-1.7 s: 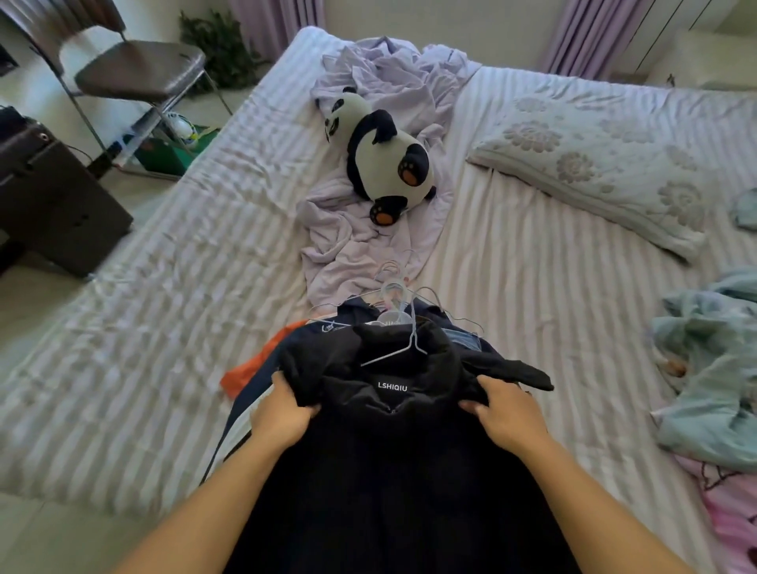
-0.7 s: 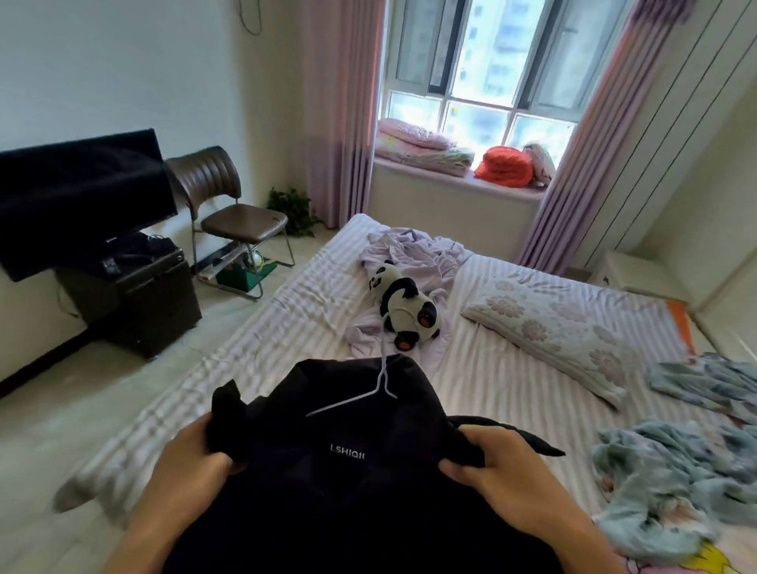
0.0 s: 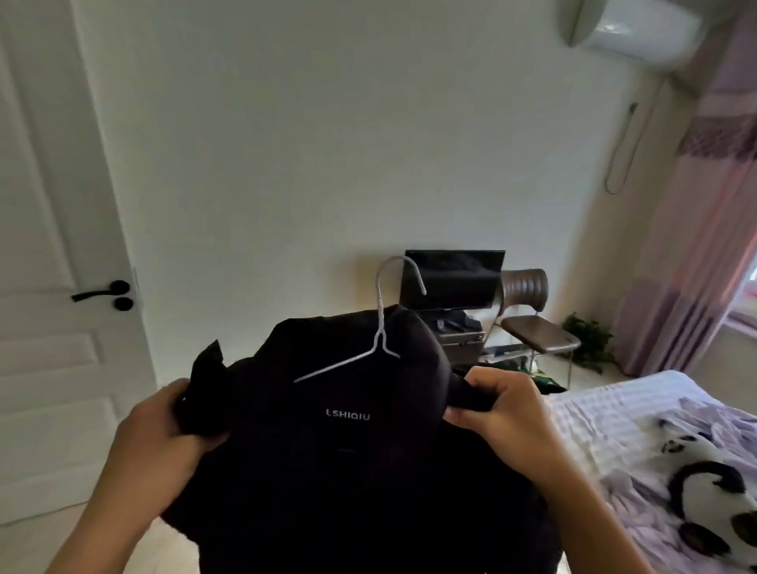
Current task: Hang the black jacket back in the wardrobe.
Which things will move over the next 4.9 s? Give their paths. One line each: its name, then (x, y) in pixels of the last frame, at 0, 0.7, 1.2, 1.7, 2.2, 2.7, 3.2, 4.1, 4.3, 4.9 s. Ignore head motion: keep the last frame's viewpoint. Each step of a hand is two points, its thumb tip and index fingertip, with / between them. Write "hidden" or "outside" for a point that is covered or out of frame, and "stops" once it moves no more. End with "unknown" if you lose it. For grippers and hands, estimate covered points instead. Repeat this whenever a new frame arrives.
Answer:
right hand: (439, 416)/(465, 412) outside unknown

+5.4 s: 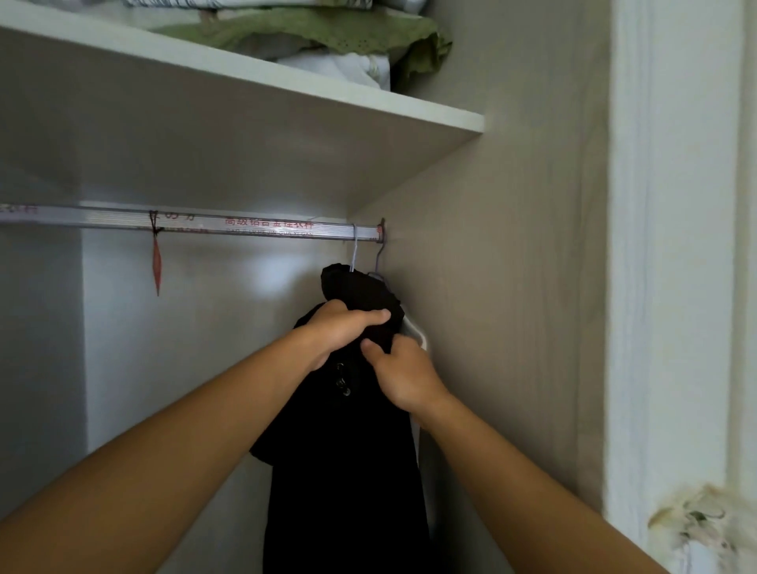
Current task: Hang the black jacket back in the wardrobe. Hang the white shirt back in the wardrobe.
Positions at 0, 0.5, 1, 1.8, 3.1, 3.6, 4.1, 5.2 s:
black jacket on hanger: (343, 450) (344, 454) (350, 538) stops
left hand: (399, 310)/(367, 317) (389, 327)/(382, 291) (431, 450)/(436, 387) unknown
right hand: (362, 338)/(362, 351) (378, 358)/(387, 363) (449, 504)/(463, 481) unknown

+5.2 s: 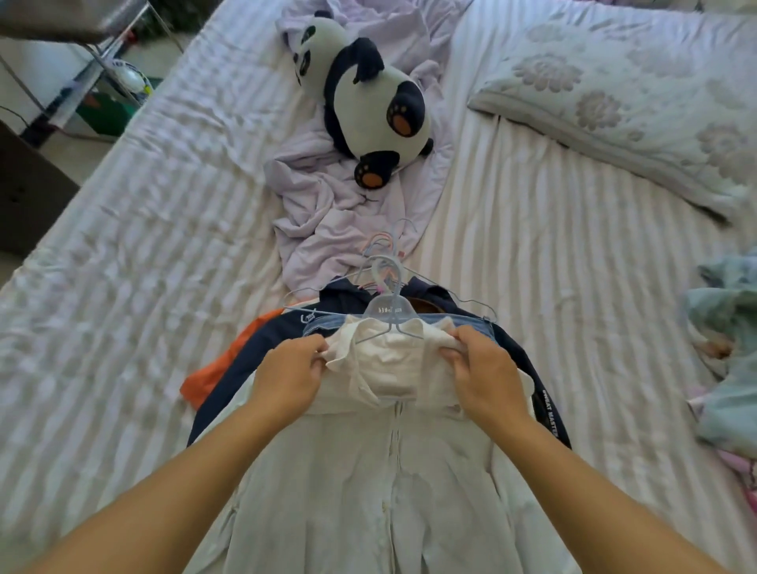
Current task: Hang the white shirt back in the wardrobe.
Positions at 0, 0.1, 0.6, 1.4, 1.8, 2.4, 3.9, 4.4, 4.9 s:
white collared shirt on hanger: (384, 462) (389, 462) (316, 483) hidden hidden hidden hidden hidden hidden
left hand: (316, 355)/(327, 361) (308, 353)/(318, 363) outside unknown
right hand: (448, 343)/(445, 344) (447, 338)/(445, 341) (438, 315)/(523, 411) unknown

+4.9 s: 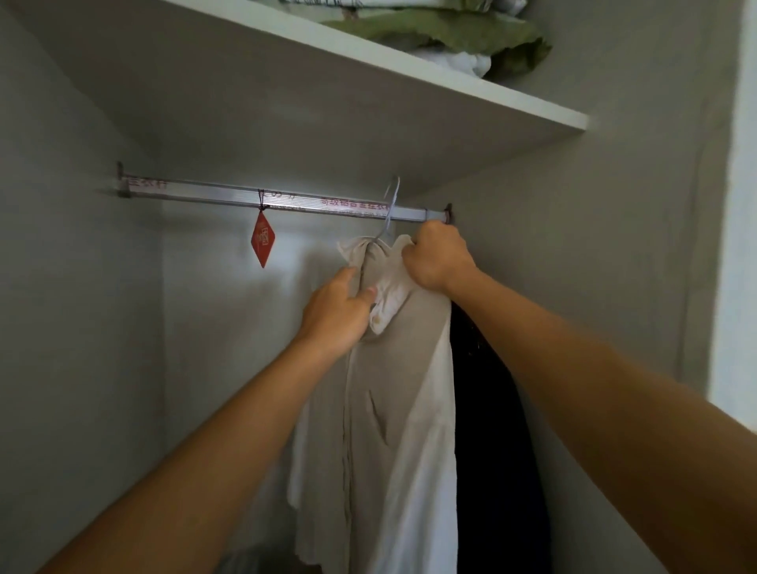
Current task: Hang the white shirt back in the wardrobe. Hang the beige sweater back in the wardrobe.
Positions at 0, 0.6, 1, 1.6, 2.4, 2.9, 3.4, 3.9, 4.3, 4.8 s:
white collared shirt on hanger: (384, 420) (396, 393) (398, 398) (391, 416) (389, 443) stops
left hand: (371, 281)/(358, 260) (426, 296)/(401, 286) (429, 323)/(417, 311) (399, 319)/(393, 298) outside unknown
right hand: (417, 248)/(423, 256) (427, 258)/(433, 265) (431, 276)/(435, 278) (448, 303)/(459, 304) outside unknown

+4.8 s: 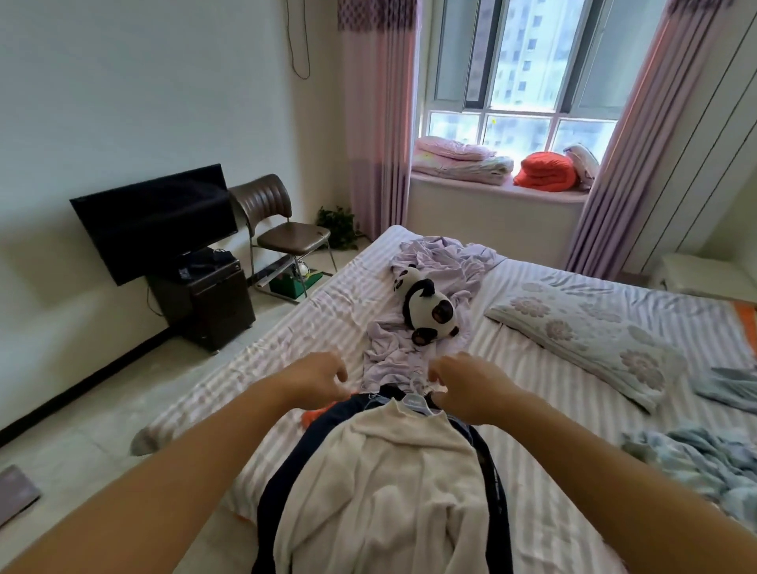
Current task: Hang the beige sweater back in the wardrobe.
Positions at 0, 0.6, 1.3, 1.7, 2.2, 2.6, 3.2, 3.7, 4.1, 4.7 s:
beige sweater on hanger: (384, 497) (384, 497) (401, 498) (398, 465) (361, 450) (253, 480) outside hidden hidden hidden
left hand: (351, 392)/(346, 377) (378, 381)/(373, 374) (378, 419)/(375, 411) (358, 401)/(362, 399) (302, 416)/(309, 408) (151, 505)/(126, 514) unknown
right hand: (435, 389)/(435, 378) (446, 392)/(448, 387) (436, 424)/(438, 422) (431, 405)/(430, 403) (386, 394)/(396, 391) (278, 408)/(276, 403) unknown

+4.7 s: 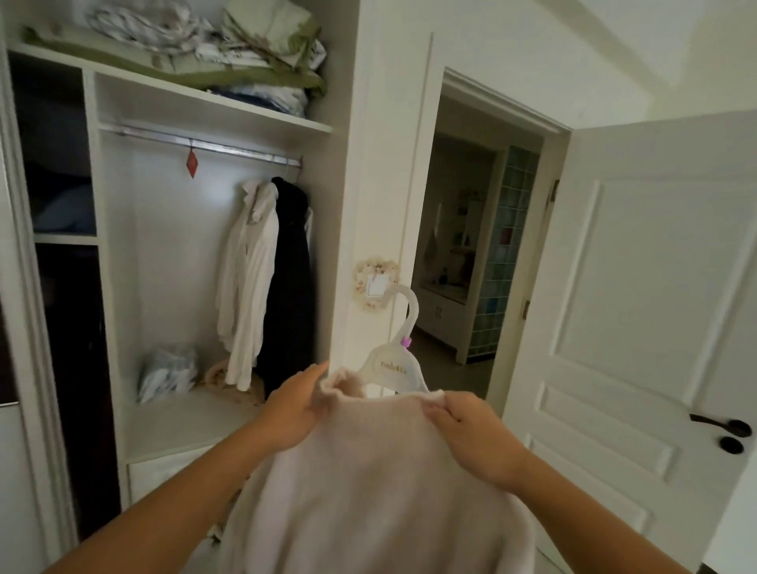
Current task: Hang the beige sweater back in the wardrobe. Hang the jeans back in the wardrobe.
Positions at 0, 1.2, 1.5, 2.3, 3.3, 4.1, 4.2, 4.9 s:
beige sweater on hanger: (378, 497) (226, 279) (225, 264) (244, 234) (238, 235) (224, 247) (224, 247) hidden
left hand: (331, 399)/(339, 367) (221, 231)/(221, 227) (221, 212)/(212, 200) (237, 197)/(235, 192) (241, 208)/(240, 202) (259, 263)/(253, 263) (268, 273)/(264, 274) (423, 358)/(428, 357)
right hand: (424, 397)/(418, 421) (254, 232)/(267, 242) (248, 210)/(254, 215) (256, 181)/(259, 180) (255, 189)/(261, 194) (278, 262)/(284, 263) (286, 273)/(292, 273) (439, 376)/(450, 371)

